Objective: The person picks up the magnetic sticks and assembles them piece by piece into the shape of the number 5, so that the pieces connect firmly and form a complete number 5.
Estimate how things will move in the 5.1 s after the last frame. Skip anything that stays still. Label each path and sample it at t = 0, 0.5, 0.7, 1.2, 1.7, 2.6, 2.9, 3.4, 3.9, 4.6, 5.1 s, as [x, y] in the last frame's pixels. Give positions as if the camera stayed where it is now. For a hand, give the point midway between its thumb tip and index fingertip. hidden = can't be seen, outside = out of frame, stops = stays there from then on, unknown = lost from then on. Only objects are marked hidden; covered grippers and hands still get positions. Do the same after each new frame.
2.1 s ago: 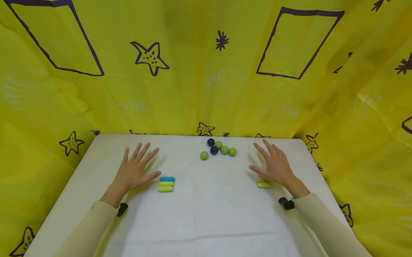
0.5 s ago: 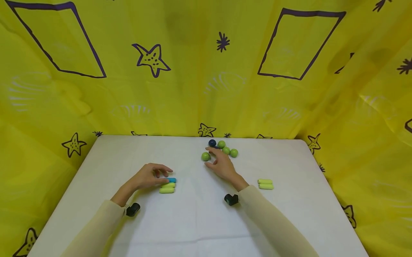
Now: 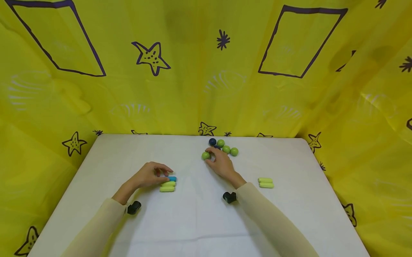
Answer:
light blue magnetic stick: [171, 178] [170, 177] [171, 177] [171, 175] [176, 173] [201, 175] [209, 175] [214, 175] [220, 175] stops
green magnetic ball: [206, 156] [206, 156] [206, 156] [207, 159] [214, 166] [228, 174] [230, 175] [231, 175] stops
left hand: [172, 177] [174, 176] [174, 177] [174, 177] [180, 175] [205, 177] [213, 176] [219, 176] [224, 176] stops
right hand: [208, 156] [208, 157] [209, 157] [210, 159] [217, 167] [231, 174] [234, 176] stops

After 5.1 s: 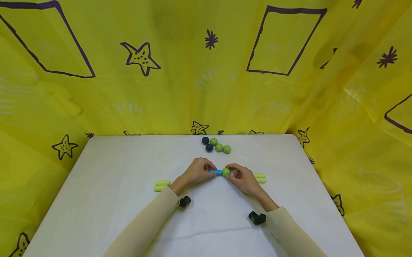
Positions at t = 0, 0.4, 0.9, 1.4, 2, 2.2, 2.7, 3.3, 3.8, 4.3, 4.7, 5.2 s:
dark blue magnetic ball: [209, 148] [209, 148] [209, 148] [209, 148] [207, 149] [206, 149] [205, 153] [202, 165] [201, 170] stops
left hand: [220, 173] [217, 160] [214, 148] [214, 147] [212, 149] [211, 149] [210, 154] [206, 166] [206, 171] stops

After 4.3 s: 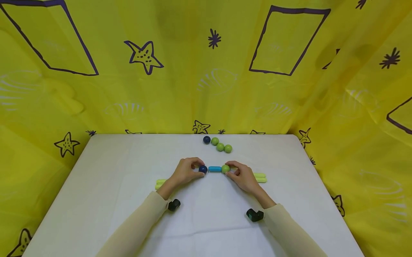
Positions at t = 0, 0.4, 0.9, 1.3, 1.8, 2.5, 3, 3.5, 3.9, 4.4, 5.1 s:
light blue magnetic stick: [215, 169] [215, 170] [215, 170] [215, 170] [214, 170] [210, 162] [210, 157] stops
green magnetic ball: [226, 169] [226, 169] [225, 169] [226, 169] [225, 169] [220, 162] [221, 156] stops
dark blue magnetic ball: [203, 169] [204, 170] [204, 170] [204, 170] [204, 169] [200, 161] [200, 156] stops
left hand: [208, 170] [209, 171] [209, 171] [209, 171] [208, 170] [204, 161] [205, 157] [205, 156] [203, 156] [192, 161] [173, 176]
right hand: [229, 169] [229, 170] [229, 170] [229, 169] [228, 169] [223, 161] [224, 156] stops

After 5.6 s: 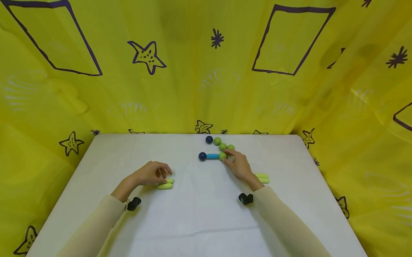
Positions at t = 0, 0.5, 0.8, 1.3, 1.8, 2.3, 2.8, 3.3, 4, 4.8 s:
yellow-green magnetic stick: [167, 181] [168, 180] [169, 180] [173, 172] [183, 167] [195, 169] [200, 167] stops
left hand: [171, 179] [173, 182] [174, 182] [177, 174] [188, 167] [198, 167] [202, 164] [204, 163] stops

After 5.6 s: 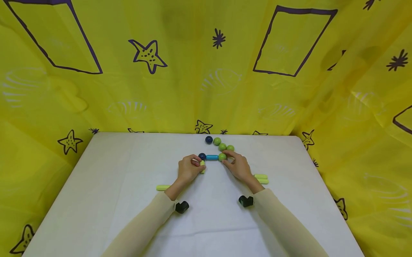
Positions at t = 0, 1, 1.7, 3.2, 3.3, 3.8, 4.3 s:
left hand: [206, 165] [201, 154] [209, 142] [212, 139] [212, 140] [209, 138] [207, 137]

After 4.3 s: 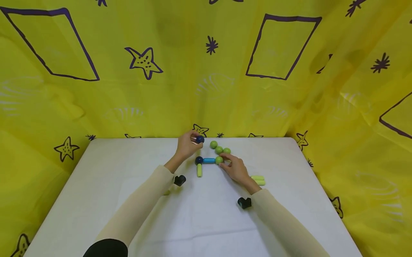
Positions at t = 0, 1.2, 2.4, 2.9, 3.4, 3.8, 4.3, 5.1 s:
dark blue magnetic ball: [200, 139] [196, 173] [195, 181] stops
left hand: [204, 140] [200, 174] [201, 182] stops
right hand: [222, 160] [222, 160] [222, 157] [218, 156] [208, 162] [202, 169] stops

